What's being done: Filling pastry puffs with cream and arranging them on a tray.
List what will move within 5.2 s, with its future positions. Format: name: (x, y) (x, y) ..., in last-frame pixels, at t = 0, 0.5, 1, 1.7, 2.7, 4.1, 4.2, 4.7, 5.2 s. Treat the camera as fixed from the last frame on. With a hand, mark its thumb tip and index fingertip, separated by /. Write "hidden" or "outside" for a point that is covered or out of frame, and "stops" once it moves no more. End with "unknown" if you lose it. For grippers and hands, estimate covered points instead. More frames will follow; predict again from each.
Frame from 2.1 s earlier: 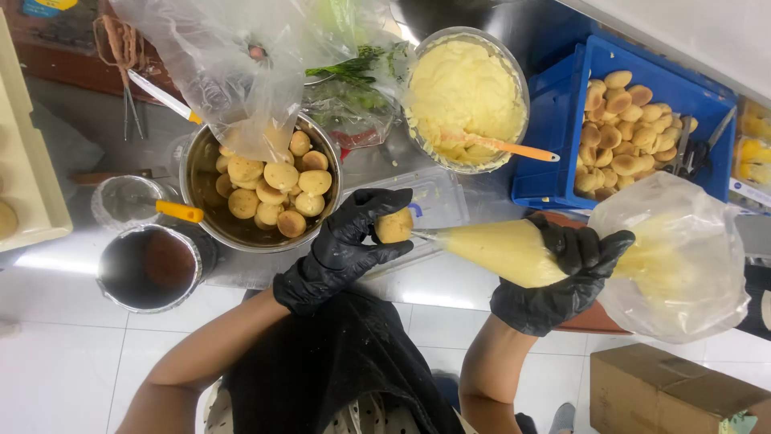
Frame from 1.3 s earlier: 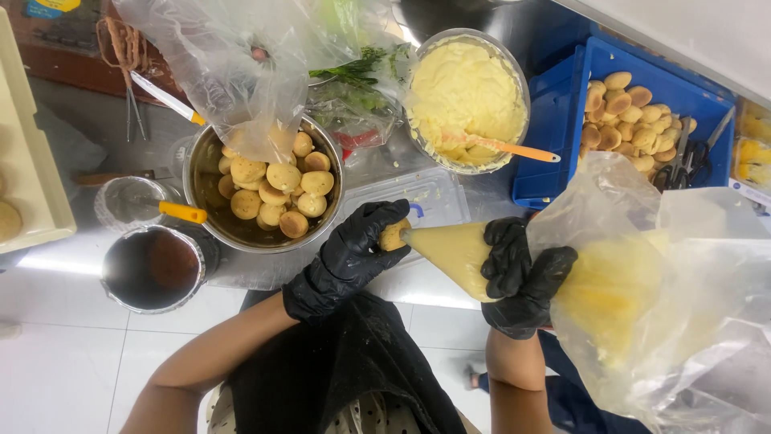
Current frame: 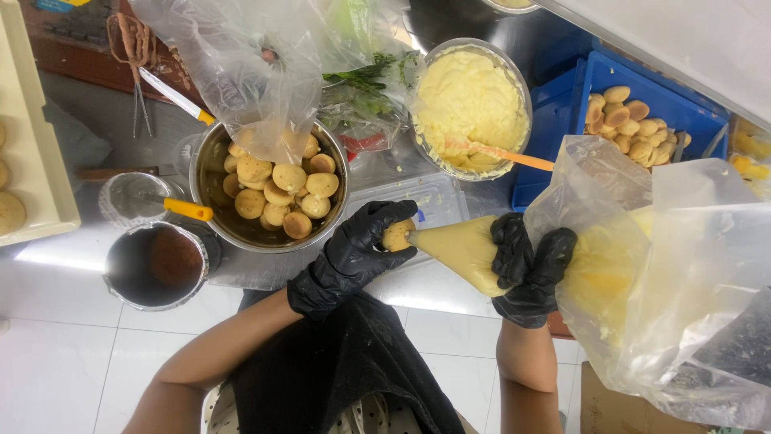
piping bag of yellow cream: (542, 257) (561, 255) (551, 233) (530, 195) (466, 221) (458, 189) stops
round pastry puff: (398, 234) (401, 232) (417, 229) (367, 210) hidden hidden hidden hidden hidden
tray of orange-topped puffs: (23, 151) (23, 151) (23, 151) (23, 151) (23, 151) (23, 151) outside outside outside
left hand: (410, 256)/(411, 205) (415, 257)/(418, 201) (428, 267)/(430, 204) (375, 236)/(373, 191) (298, 229)/(282, 193) (9, 296)/outside outside (7, 248)/outside (46, 282)/(61, 265)
right hand: (565, 240)/(518, 264) (597, 241)/(540, 275) (606, 210)/(581, 244) (561, 187)/(565, 172) (478, 218)/(455, 211) (139, 398)/(135, 374) (55, 373)/(64, 329) outside (138, 314)/(123, 300)

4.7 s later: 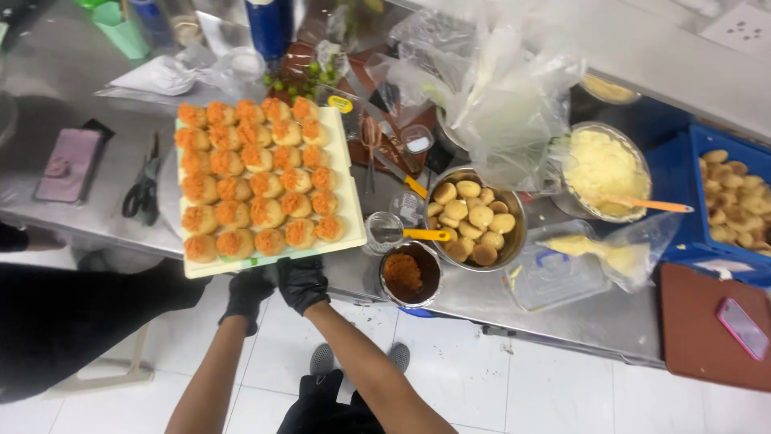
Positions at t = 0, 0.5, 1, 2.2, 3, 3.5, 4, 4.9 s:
tray of orange-topped puffs: (263, 181) (565, 266) stops
cream square tray with green corners: hidden hidden hidden outside outside outside outside (596, 375)
clear plastic lid with blue handle: (557, 266) (557, 266) (552, 280) (748, 358) stops
left hand: (270, 284)/(265, 276) (284, 314)/(291, 302) (470, 349)/(475, 337) (534, 318)/(538, 320) (662, 303)/(677, 300) outside unknown
right hand: (280, 271)/(284, 269) (383, 337)/(381, 321) (559, 308)/(557, 310) unknown

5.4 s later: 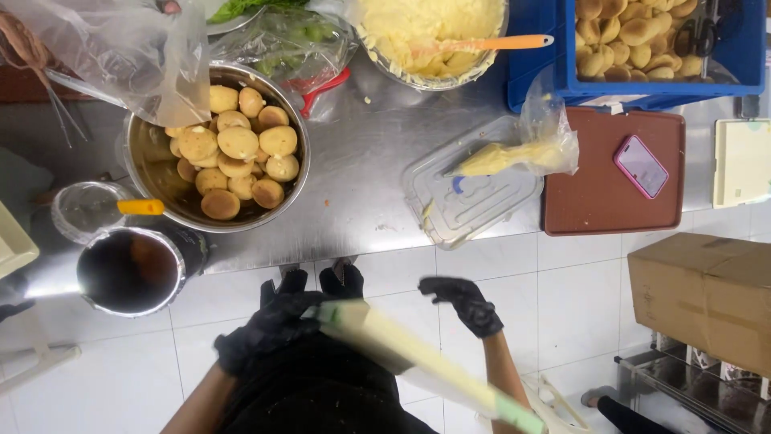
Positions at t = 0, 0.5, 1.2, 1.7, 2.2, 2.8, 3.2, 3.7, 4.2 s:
cream square tray with green corners: (422, 362) (307, 363) (360, 269) (375, 211) (363, 199) stops
clear plastic lid with blue handle: (470, 183) (470, 183) (505, 205) (503, 190) stops
black canister with foil rim: (136, 270) (136, 270) (136, 270) (136, 270) (136, 270) (111, 289) outside outside hidden
yellow-handled spatula: (125, 207) (125, 207) (125, 207) (125, 207) (125, 207) (125, 207) (125, 207) (125, 207) (109, 201)
small clear glass cup: (92, 212) (92, 212) (92, 212) (92, 212) (92, 212) (92, 212) (92, 212) (92, 212) (120, 195)
left hand: (300, 319)/(310, 298) (209, 371)/(218, 354) (266, 322)/(274, 282) (316, 236)/(300, 217) (262, 292)/(235, 269) (135, 322)/(47, 296) (103, 262)/(70, 236) (151, 252)/(119, 222) (154, 223)/(109, 197)
right hand: (439, 289)/(426, 282) (356, 264)/(337, 265) (523, 267)/(511, 268) (522, 275)/(506, 271) (389, 309)/(376, 288) (174, 271)/(163, 230) (49, 73)/(16, 51) outside (120, 218)/(92, 186)

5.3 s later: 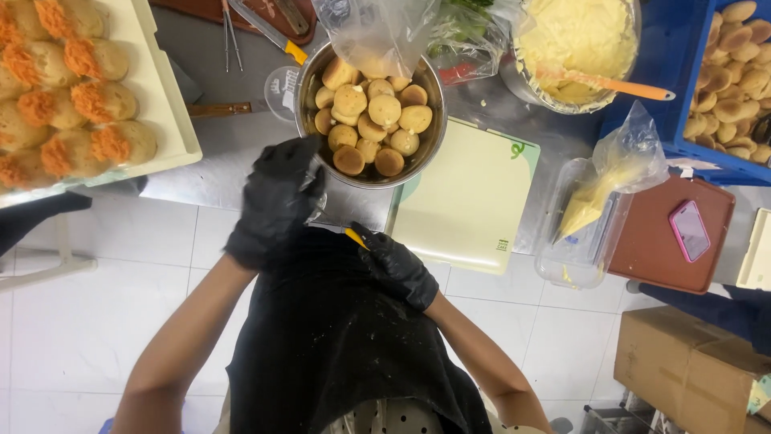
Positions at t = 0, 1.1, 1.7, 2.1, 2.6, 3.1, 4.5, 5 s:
yellow-handled spatula: (352, 234) (349, 222) (332, 223) (322, 219) (319, 207) stops
round pastry puff: hidden (251, 196) (264, 198) (263, 204) (275, 207) (439, 165) (445, 140) (447, 139)
left hand: (316, 179)/(311, 144) (253, 212)/(245, 181) (271, 215)/(258, 186) (273, 229)/(240, 182) (285, 235)/(259, 191) (440, 198)/(437, 151) (449, 160)/(441, 110) (446, 155)/(450, 110)
right hand: (363, 255)/(354, 227) (372, 241)/(360, 233) (360, 257)/(352, 235) (334, 241)/(326, 209) (432, 172)/(419, 153) (397, 206)/(393, 191) (476, 267)/(470, 265) (477, 265)/(469, 265)

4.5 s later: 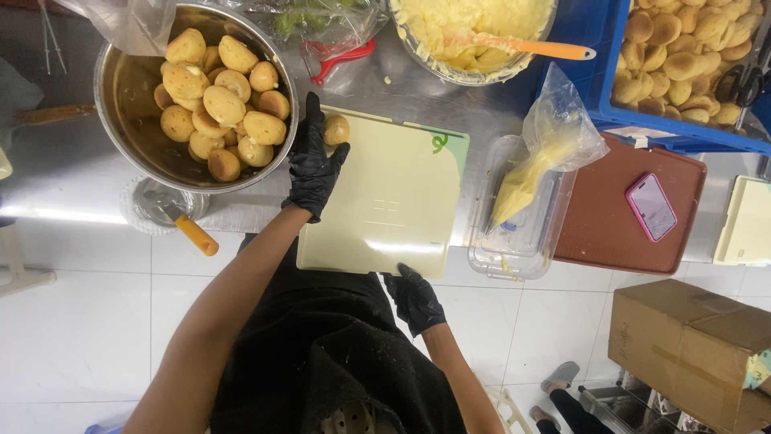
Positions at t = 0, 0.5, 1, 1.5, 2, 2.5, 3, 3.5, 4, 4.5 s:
yellow-handled spatula: (186, 224) (186, 224) (186, 224) (186, 224) (169, 220) (191, 225) (166, 251) (174, 242) (172, 262) (180, 245)
round pastry puff: (336, 130) (339, 129) (330, 124) (322, 119) stops
round pastry puff: hidden hidden hidden hidden (84, 131) (88, 222) (117, 215) (72, 224) (194, 208) (278, 167)
left hand: (347, 152)/(314, 97) (344, 147)/(325, 97) (359, 164)/(327, 103) (242, 113)/(217, 84) (88, 168)/(61, 98) (77, 240)/(79, 205) (114, 232)/(109, 205) (69, 251)/(43, 202) (194, 244)/(186, 175) (359, 133)/(377, 117)
right hand: (399, 266)/(395, 264) (399, 265)/(394, 264) (399, 265)/(393, 266) (370, 284)/(361, 270) (179, 246)/(172, 199) (218, 250)/(206, 224) (224, 293)/(189, 252) (222, 269)/(194, 229) (189, 274)/(183, 249) (342, 303)/(336, 262)

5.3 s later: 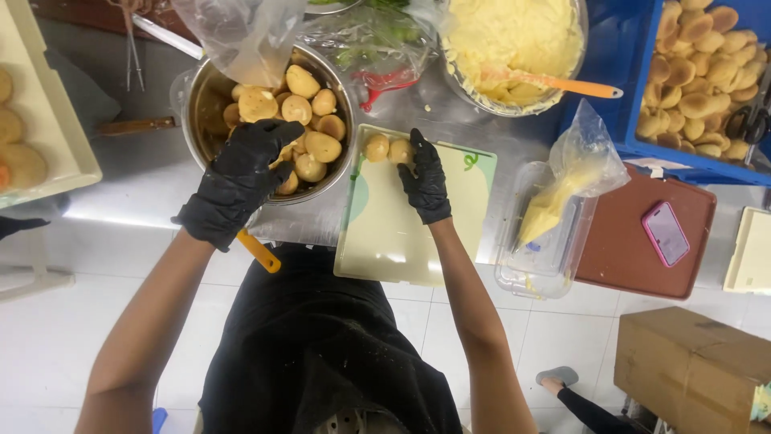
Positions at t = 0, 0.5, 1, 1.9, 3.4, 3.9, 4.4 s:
yellow-handled spatula: (247, 240) (247, 240) (229, 237) (233, 269) hidden (248, 245) (248, 245)
round pastry puff: hidden hidden (211, 182) (181, 235) (426, 159) (428, 155) (420, 154)
left hand: (292, 164)/(296, 129) (326, 152)/(318, 124) (222, 212)/(221, 143) (187, 247)/(193, 222) (414, 172)/(442, 134) (398, 172)/(430, 120) (284, 174)/(291, 136)
right hand: (402, 166)/(413, 132) (391, 192)/(408, 162) (254, 259)/(243, 223) (293, 314)/(263, 276) (380, 302)/(384, 262) (425, 188)/(459, 151) (414, 176)/(445, 128)

